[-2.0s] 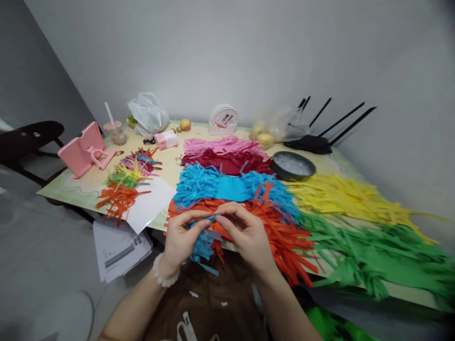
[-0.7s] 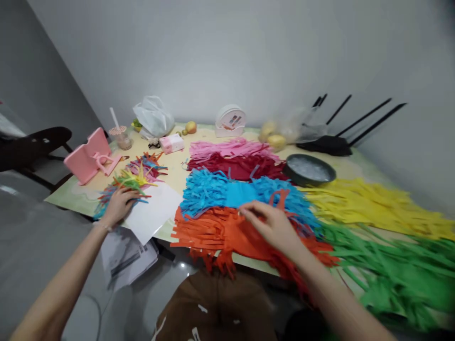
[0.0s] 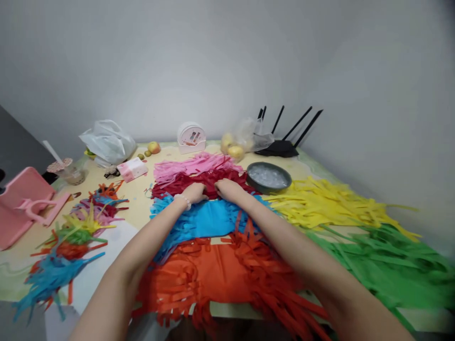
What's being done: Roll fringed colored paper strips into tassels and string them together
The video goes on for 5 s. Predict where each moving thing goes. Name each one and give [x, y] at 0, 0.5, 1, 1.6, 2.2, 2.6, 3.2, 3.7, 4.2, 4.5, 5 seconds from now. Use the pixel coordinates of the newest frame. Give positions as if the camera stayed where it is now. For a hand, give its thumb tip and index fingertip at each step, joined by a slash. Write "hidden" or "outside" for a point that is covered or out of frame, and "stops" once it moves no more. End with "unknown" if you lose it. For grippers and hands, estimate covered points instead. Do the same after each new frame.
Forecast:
dark red fringed paper strip: [208, 184] [208, 184] [205, 184] [201, 179] [99, 151] [165, 254] outside outside outside outside outside
left hand: [210, 195]/[208, 191] [210, 192]/[206, 191] [206, 184]/[203, 181] [189, 170]/[192, 169] [67, 140]/[73, 140] [153, 277]/[152, 283] [176, 340]/[186, 329] outside outside outside outside
right hand: [215, 194]/[216, 189] [214, 191]/[215, 186] [209, 187]/[208, 184] [192, 199]/[191, 188] [209, 172]/[209, 173] [172, 281]/[155, 253] outside/[240, 340] outside outside outside outside

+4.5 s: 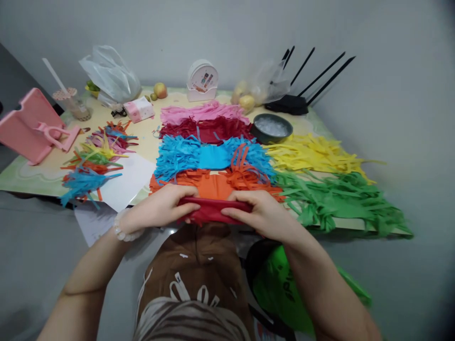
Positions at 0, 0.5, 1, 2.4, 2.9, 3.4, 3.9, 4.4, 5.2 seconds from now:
dark red fringed paper strip: [211, 208] [216, 202] [214, 202] [213, 202] [215, 198] [215, 205] [220, 206] [210, 208] [206, 186]
left hand: [201, 206]/[194, 213] [192, 199]/[196, 206] [197, 201]/[181, 210] [198, 199]/[194, 203] [197, 199]/[203, 199] [199, 207]/[211, 205] [215, 207]/[219, 211] [202, 206]/[216, 202] [204, 173]/[211, 177]
right hand: [223, 208]/[229, 216] [237, 203]/[237, 207] [233, 206]/[237, 210] [230, 204]/[233, 205] [232, 199]/[227, 200] [242, 209]/[228, 216] [240, 209]/[224, 215] [215, 201]/[212, 210] [214, 180]/[204, 172]

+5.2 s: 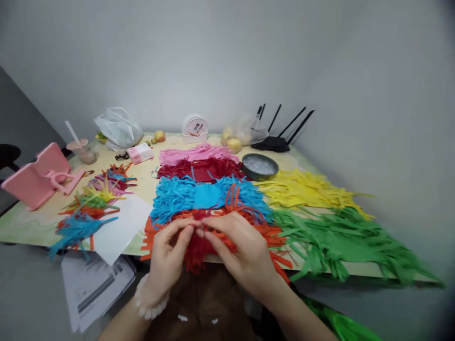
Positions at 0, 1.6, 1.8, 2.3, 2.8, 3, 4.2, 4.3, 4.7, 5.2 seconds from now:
dark red fringed paper strip: [198, 242] [204, 239] [196, 242] [182, 267] [185, 269] [190, 273] [191, 271] [189, 276] [184, 268] [52, 275]
left hand: [196, 227]/[203, 229] [195, 219]/[195, 222] [195, 217]/[194, 217] [182, 243]/[184, 245] [185, 251]/[189, 254] [191, 251]/[192, 251] [192, 250]/[190, 243] [189, 248]/[189, 247] [179, 254]/[178, 257] [49, 274]/[57, 267]
right hand: [205, 235]/[195, 228] [236, 158]/[234, 157] [211, 199]/[211, 198] [189, 245]/[186, 243] [191, 249]/[187, 250] [195, 246]/[194, 243] [191, 248]/[190, 249] [191, 247]/[189, 251] [195, 238]/[194, 245] [171, 265]/[166, 254]

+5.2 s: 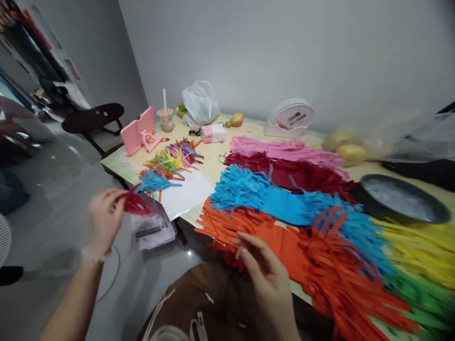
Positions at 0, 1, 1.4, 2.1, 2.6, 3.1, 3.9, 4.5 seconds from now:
dark red fringed paper strip: [136, 202] [163, 190] stops
pink fringed paper strip: [284, 152] [284, 152] [290, 143] [291, 143] [292, 142] [289, 142] [295, 121] [259, 70]
left hand: [137, 200]/[140, 198] [280, 150]/[283, 151] [290, 153]/[288, 149] [287, 150]/[283, 149] [288, 147]/[282, 147] [287, 142]/[282, 142] [275, 103]/[277, 103] [252, 67]/[253, 66]
right hand: [236, 248]/[233, 235] [284, 146]/[287, 144] [292, 153]/[294, 150] [294, 151]/[296, 149] [293, 150]/[295, 149] [294, 149]/[297, 147] [279, 141]/[280, 139] [306, 130]/[301, 127]

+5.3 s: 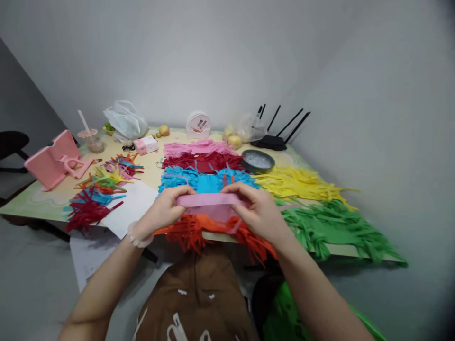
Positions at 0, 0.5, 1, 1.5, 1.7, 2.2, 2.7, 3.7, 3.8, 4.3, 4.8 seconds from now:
pink fringed paper strip: [209, 204] [208, 211] [209, 213] [217, 213] [208, 216] [209, 214] [213, 214] [213, 217] [213, 217] [212, 211] [210, 217]
left hand: [181, 207]/[195, 203] [178, 209]/[192, 211] [197, 215]/[199, 212] [201, 213]/[187, 219] [201, 213]/[186, 217] [201, 211]/[186, 219] [187, 214]/[199, 212] [202, 216]/[199, 220] [201, 215]/[197, 220] [195, 209]/[198, 213] [200, 214]/[200, 212]
right hand: [230, 202]/[218, 198] [236, 210]/[226, 214] [240, 211]/[232, 229] [230, 222]/[214, 192] [215, 216]/[226, 219] [220, 212]/[231, 218] [231, 212]/[227, 215] [226, 217]/[220, 205] [225, 217]/[221, 211] [229, 215]/[225, 215] [224, 220]/[226, 227]

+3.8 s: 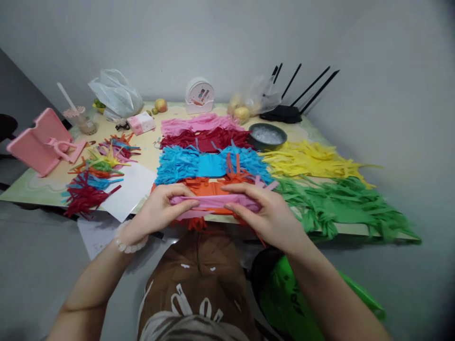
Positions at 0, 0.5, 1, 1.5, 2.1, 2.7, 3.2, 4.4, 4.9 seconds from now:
pink fringed paper strip: [213, 203] [211, 197] [210, 203] [208, 200] [207, 200] [209, 210] [223, 217] hidden [189, 196]
left hand: [200, 202]/[195, 206] [192, 195]/[195, 200] [198, 201]/[198, 197] [197, 200]/[195, 200] [195, 202]/[199, 201] [204, 212]/[202, 210] [199, 212]/[209, 213] unknown
right hand: [227, 202]/[223, 195] [231, 200]/[227, 200] [226, 206]/[227, 213] [222, 200]/[221, 200] [221, 202]/[218, 201] [229, 215]/[215, 218] [209, 213]/[206, 221] [251, 127]/[254, 126] [243, 122]/[241, 127]

